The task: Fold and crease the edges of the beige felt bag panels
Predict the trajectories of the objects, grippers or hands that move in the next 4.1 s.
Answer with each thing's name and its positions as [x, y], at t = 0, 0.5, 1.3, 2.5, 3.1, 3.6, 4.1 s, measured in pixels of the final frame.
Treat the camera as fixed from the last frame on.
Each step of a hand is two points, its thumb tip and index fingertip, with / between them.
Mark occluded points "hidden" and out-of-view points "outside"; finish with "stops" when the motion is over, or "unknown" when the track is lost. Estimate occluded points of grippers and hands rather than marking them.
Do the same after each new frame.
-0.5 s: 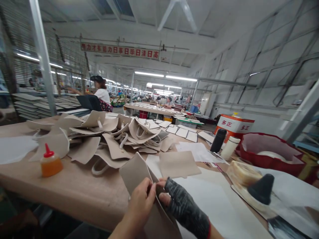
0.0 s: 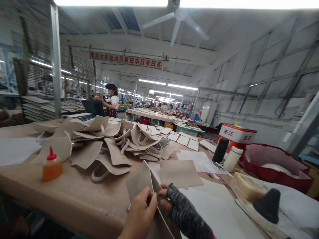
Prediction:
beige felt bag panel: [151, 206] [162, 219] [168, 234] outside outside [158, 216] [153, 215]
left hand: [154, 194]/[151, 205] [154, 195]/[156, 186] [165, 208]/[167, 212] [157, 215]/[153, 229] [162, 224]/[159, 236] [127, 186]/[118, 173] [140, 211]/[142, 209]
right hand: [166, 202]/[161, 196] [180, 206]/[171, 193] [177, 207]/[178, 203] [175, 218]/[175, 216] [169, 227]/[170, 221] [188, 206]/[190, 220] [179, 227]/[172, 212]

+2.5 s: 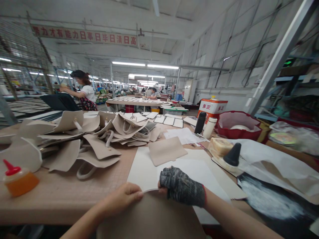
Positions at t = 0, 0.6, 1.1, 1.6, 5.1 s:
beige felt bag panel: [152, 218] [154, 222] [145, 194] [140, 195] hidden
left hand: [143, 194]/[141, 206] [150, 198]/[149, 208] [110, 178]/[98, 169] [128, 195]/[131, 192] unknown
right hand: [160, 191]/[160, 189] [157, 199]/[157, 193] [171, 177]/[173, 187] [163, 197]/[157, 186] unknown

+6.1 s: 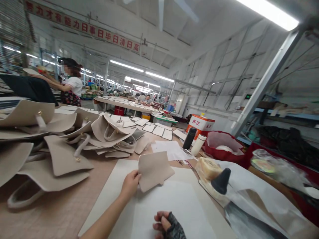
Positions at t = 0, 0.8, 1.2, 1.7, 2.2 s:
beige felt bag panel: [155, 171] outside outside outside outside
left hand: [142, 173]/[142, 175] [86, 231]/[90, 220] outside outside outside
right hand: [165, 211]/[161, 212] [190, 229]/[188, 217] outside outside [133, 238]/outside

